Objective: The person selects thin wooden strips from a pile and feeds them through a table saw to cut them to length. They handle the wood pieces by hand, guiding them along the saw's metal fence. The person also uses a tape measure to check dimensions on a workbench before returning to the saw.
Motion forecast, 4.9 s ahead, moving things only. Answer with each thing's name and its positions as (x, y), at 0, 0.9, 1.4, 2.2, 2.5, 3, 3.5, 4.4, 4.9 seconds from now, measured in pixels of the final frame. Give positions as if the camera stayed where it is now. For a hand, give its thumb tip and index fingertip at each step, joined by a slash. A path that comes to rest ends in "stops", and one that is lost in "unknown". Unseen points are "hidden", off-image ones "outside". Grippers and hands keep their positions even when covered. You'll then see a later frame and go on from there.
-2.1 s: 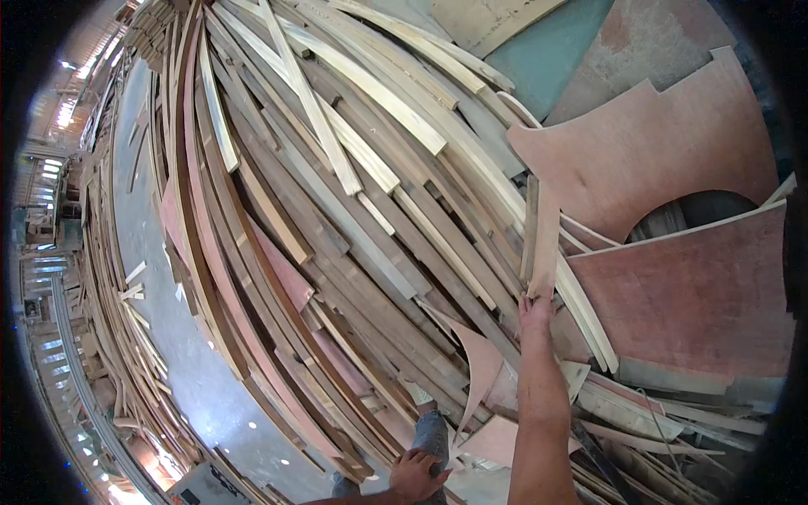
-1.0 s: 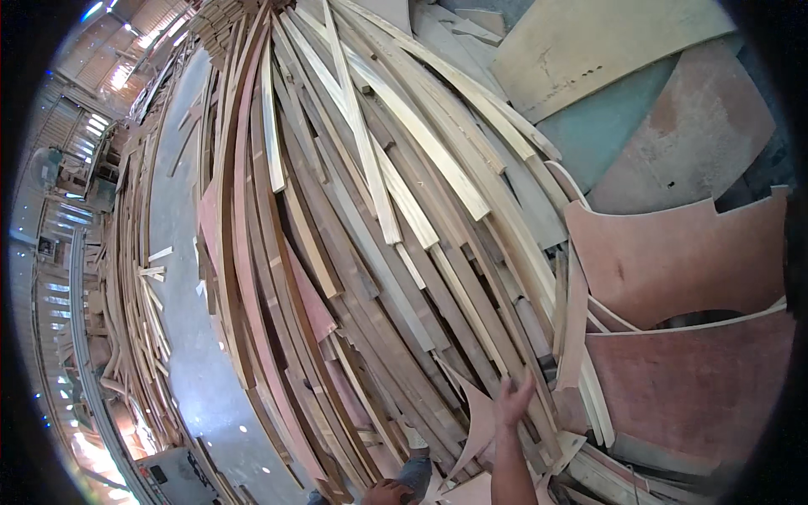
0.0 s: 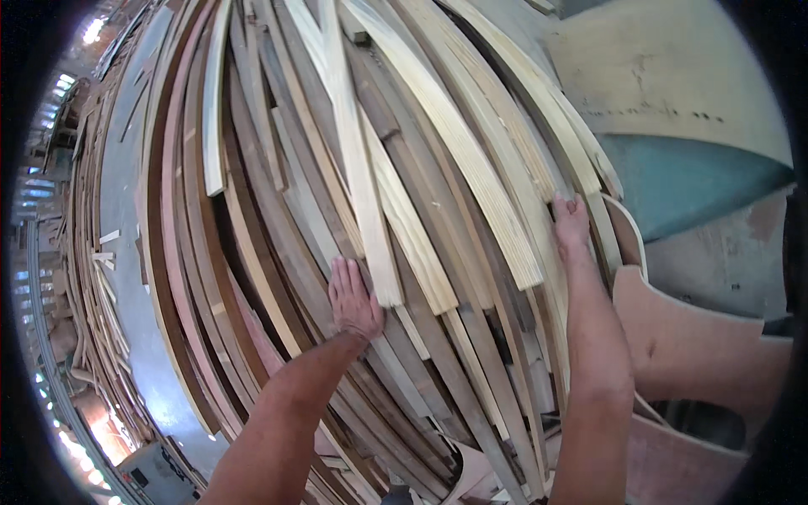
long yellow pine plank: (486, 82) (457, 59) (475, 66) (404, 55) (349, 122) (253, 465) (216, 419) hidden hidden
left hand: (373, 295)/(349, 262) (375, 300)/(349, 267) (372, 301)/(347, 267) (379, 297)/(352, 265) (379, 296)/(354, 265) (376, 284)/(357, 258) outside outside outside
right hand: (559, 199)/(573, 198) (531, 200)/(546, 186) (538, 197)/(547, 188) (554, 320)/(524, 318) (534, 384)/(496, 380) (429, 504)/(441, 471) outside outside outside

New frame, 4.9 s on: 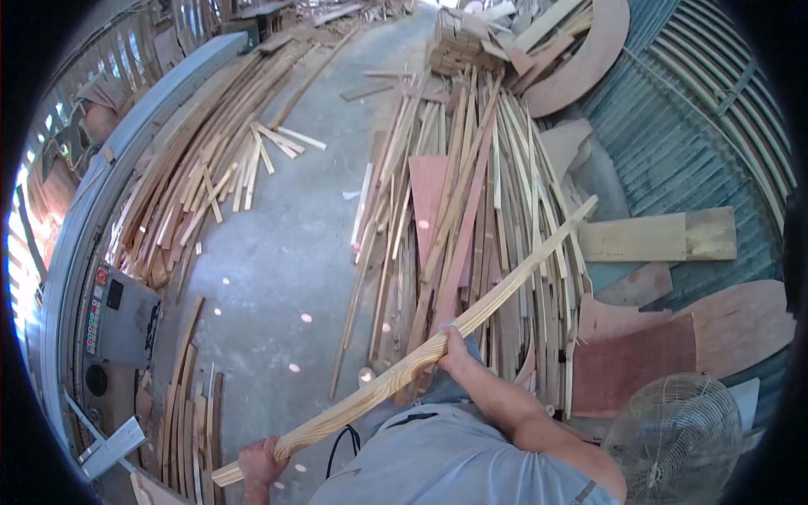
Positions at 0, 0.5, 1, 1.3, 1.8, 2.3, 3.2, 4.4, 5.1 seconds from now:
long yellow pine plank: (436, 347) (359, 266) (92, 277) (94, 290) (94, 260) (82, 293) (77, 245) (40, 323) (56, 318)
left hand: (287, 455)/(277, 444) (258, 435)/(240, 418) (127, 381)/(111, 378) (142, 427)/(129, 432) (181, 439)/(184, 463) (162, 420)/(163, 439) (101, 367)/(95, 374) (58, 336)/(59, 356) (60, 343)/(61, 359)
right hand: (446, 326)/(437, 329) (509, 169)/(461, 161) (274, 109)/(267, 119) (188, 153)/(191, 165) (105, 236)/(111, 238) (89, 312)/(98, 312) (95, 219)/(102, 222) (82, 219)/(85, 215) (107, 169)/(112, 156)

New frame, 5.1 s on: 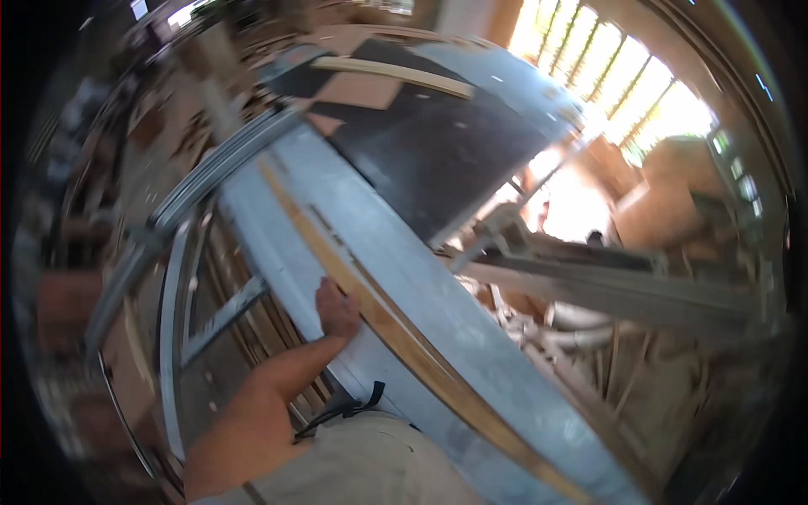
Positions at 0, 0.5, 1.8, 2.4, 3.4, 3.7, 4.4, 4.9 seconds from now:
long yellow pine plank: (385, 326) (264, 211) stops
short flat wooden stick: hidden (522, 349) (322, 132) (334, 116) (287, 110) (362, 116) (433, 351) (433, 351)
metal rip fence with grey base: (606, 288) (606, 288) (606, 288) (606, 288) (606, 288) (606, 288) (606, 288) (567, 265)
rectangular plywood offcut: (360, 90) (360, 90) (360, 90) (347, 93) (378, 65) (378, 65) (378, 65) hidden
long triangular plywood offcut: (323, 124) (323, 124) (301, 130) (315, 109) (354, 81) (354, 81) (354, 81) hidden
small triangular plywood offcut: hidden (282, 116) (282, 116) (282, 116) (274, 98) hidden hidden hidden
left hand: (354, 295)/(333, 279) (360, 309)/(332, 293) (316, 287)/(298, 264) (316, 289)/(299, 267) (314, 282)/(299, 264) (317, 282)/(301, 262) (416, 272)/(410, 247) (508, 187)/(503, 165)
right hand: (565, 497)/outside (512, 407)/(522, 393) (353, 132)/(356, 135) (359, 121)/(361, 121) (312, 110)/(314, 112) (402, 140)/(405, 144) (546, 396)/(557, 386) (713, 349)/(704, 305)

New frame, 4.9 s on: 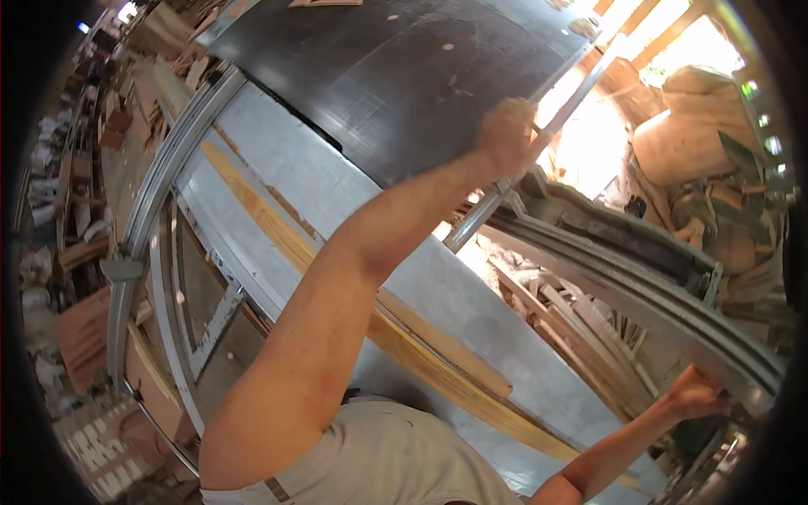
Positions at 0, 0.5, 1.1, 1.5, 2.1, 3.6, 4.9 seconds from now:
metal rip fence with grey base: (619, 271) (641, 211) (498, 137) (462, 147) (465, 147) (454, 182) (433, 163)
left hand: (549, 141)/(542, 109) (561, 349)/(583, 331) (474, 137)/(453, 104) (415, 95)/(395, 107) (410, 96)/(395, 109) (381, 112)/(359, 127) (380, 125)/(370, 132)

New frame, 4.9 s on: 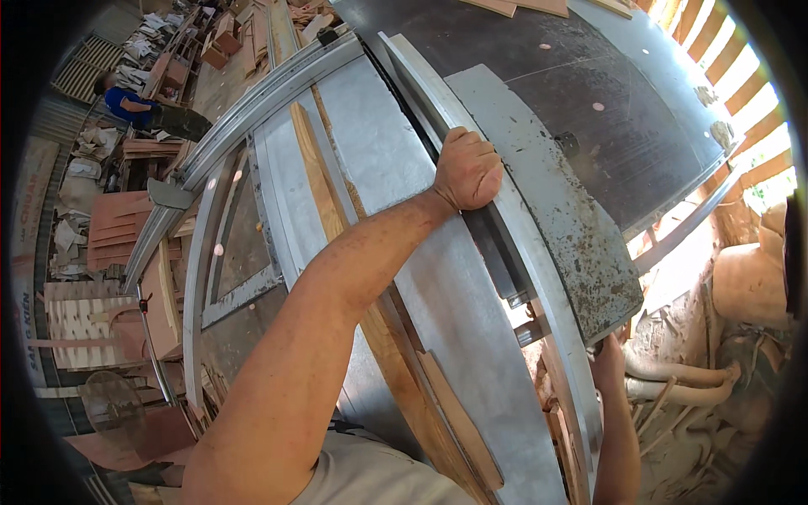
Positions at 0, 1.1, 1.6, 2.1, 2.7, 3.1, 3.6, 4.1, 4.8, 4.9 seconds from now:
metal rip fence with grey base: (537, 234) (529, 214) (499, 239) stops
left hand: (500, 173)/(485, 175) (506, 179)/(493, 182) (438, 378)/(443, 361) (359, 427)/(362, 420) (410, 363)/(410, 352) (399, 352)/(414, 350) (415, 391)/(421, 390) (432, 406)/(441, 392) stops
right hand: (588, 342)/(598, 335) (586, 345)/(594, 340) (542, 504)/(559, 503) outside outside outside outside outside outside outside

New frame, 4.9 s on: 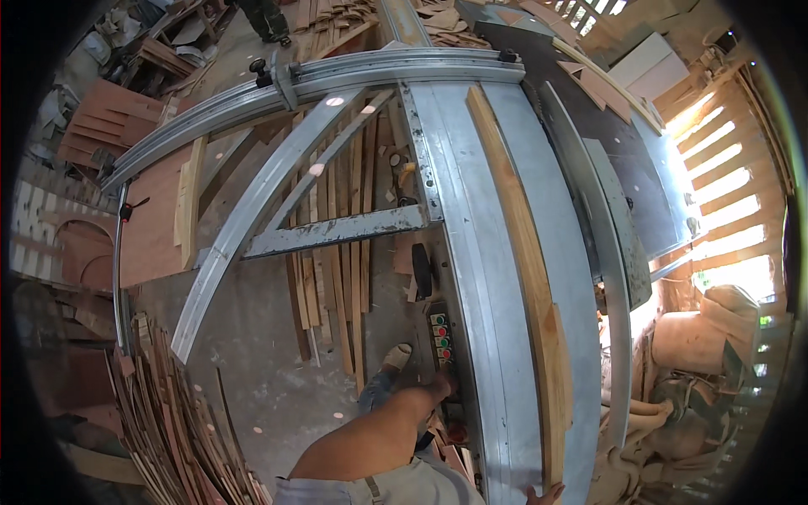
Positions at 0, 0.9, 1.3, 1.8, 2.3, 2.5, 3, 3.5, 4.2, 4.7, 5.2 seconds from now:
long yellow pine plank: (539, 303) (539, 303) (539, 303) (539, 303) (539, 303) (539, 303) (539, 303) (542, 320) (545, 354) (545, 358) (529, 348)
left hand: (456, 384)/(461, 373) (439, 319)/(452, 321) (431, 323)/(439, 325) (447, 344)/(440, 344) (397, 217)/(379, 192) (325, 56)/(308, 50) outside outside/(412, 5) (519, 392)/(500, 375) (550, 384)/(539, 371) (538, 357)/(526, 344)
right hand: (527, 489)/(559, 485) (535, 485)/(568, 477) (536, 486)/(569, 474) (534, 480)/(565, 475) (535, 491)/(566, 484) (535, 469)/(561, 461) (534, 444)/(564, 439) (530, 476)/(564, 469) outside outside outside

